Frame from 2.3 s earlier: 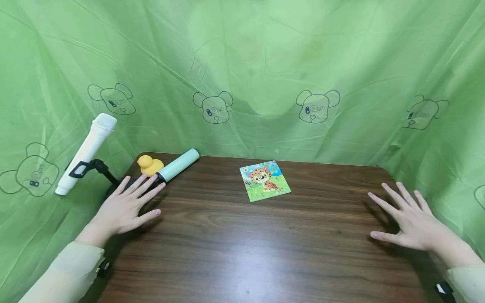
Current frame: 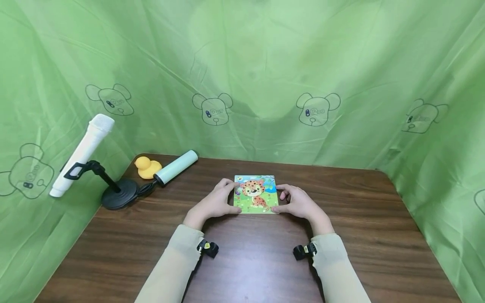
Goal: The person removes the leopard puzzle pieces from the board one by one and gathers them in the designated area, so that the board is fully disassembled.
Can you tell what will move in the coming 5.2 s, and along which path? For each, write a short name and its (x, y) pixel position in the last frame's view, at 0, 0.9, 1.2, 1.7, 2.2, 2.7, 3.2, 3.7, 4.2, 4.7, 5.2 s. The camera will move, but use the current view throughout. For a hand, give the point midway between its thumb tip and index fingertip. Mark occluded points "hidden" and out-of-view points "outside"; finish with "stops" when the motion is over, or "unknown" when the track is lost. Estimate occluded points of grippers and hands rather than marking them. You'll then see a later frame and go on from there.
leopard puzzle board: (255, 194) (244, 203) (237, 202) (226, 201) stops
blue and green corner puzzle piece: (268, 183) (268, 183) (268, 183) (268, 183) (268, 183) (268, 183) (268, 183) (268, 183) (268, 183) (238, 189) (238, 189)
left hand: (240, 198) (230, 200) (225, 200) (216, 198) (215, 199) stops
right hand: (273, 200) (261, 200) (254, 200) (242, 198) (239, 195) (237, 194) (237, 195) (237, 195) (237, 196) (238, 192) (239, 189)

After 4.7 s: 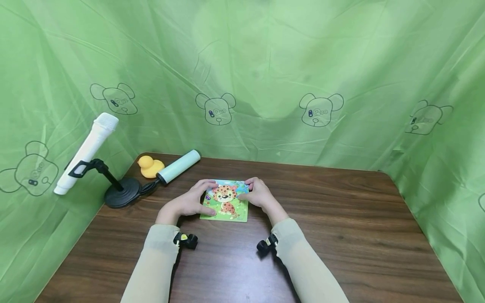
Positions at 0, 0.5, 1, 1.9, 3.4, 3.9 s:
blue and green corner puzzle piece: (242, 188) (242, 187) (243, 187) (243, 189) (350, 191) (354, 191)
right hand: (240, 192) (241, 189) (239, 190) (244, 188) (351, 191) (358, 190)

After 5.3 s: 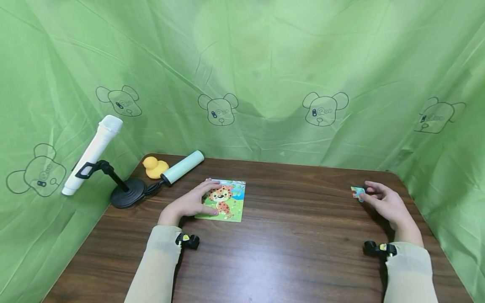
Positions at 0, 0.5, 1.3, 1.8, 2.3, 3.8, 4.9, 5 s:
right hand: (363, 188) (336, 179) (269, 191) (234, 187) (227, 191) (226, 188) stops

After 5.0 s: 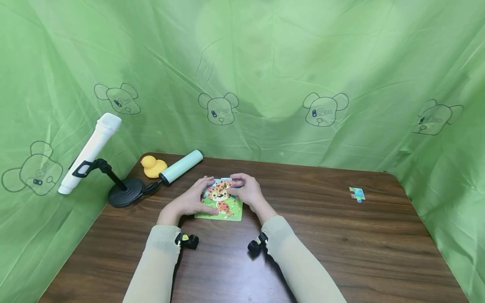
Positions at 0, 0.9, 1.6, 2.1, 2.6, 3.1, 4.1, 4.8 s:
orange spotted edge puzzle piece: (223, 184) (260, 186) (304, 184) (327, 183) (339, 186) (336, 190) stops
right hand: (227, 184) (263, 187) (309, 186) (333, 184) (344, 186) (340, 191) (339, 192) (344, 185)

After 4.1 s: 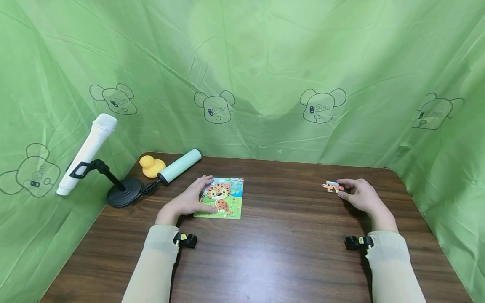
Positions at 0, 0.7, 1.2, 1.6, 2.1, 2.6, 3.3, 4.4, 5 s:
right hand: (338, 189) (343, 182) (335, 175) (312, 177) (289, 186) (244, 191) (214, 187) (214, 189) (213, 185)

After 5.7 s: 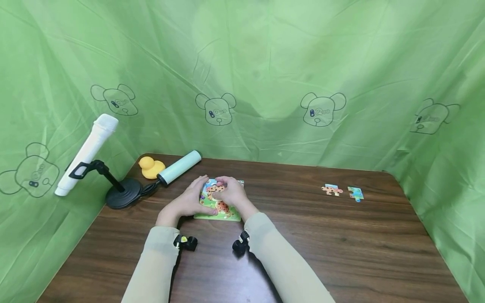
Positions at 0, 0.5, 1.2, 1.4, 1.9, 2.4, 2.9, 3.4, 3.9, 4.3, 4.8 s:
sky and leopard ear corner puzzle piece: (212, 185) (212, 185) (213, 184) (213, 184) (221, 181) (237, 180) (262, 176) (281, 176) (297, 175) (307, 177) (309, 187)
right hand: (212, 187) (212, 186) (213, 185) (214, 185) (221, 181) (239, 181) (266, 177) (284, 177) (302, 175) (311, 177) (313, 186)

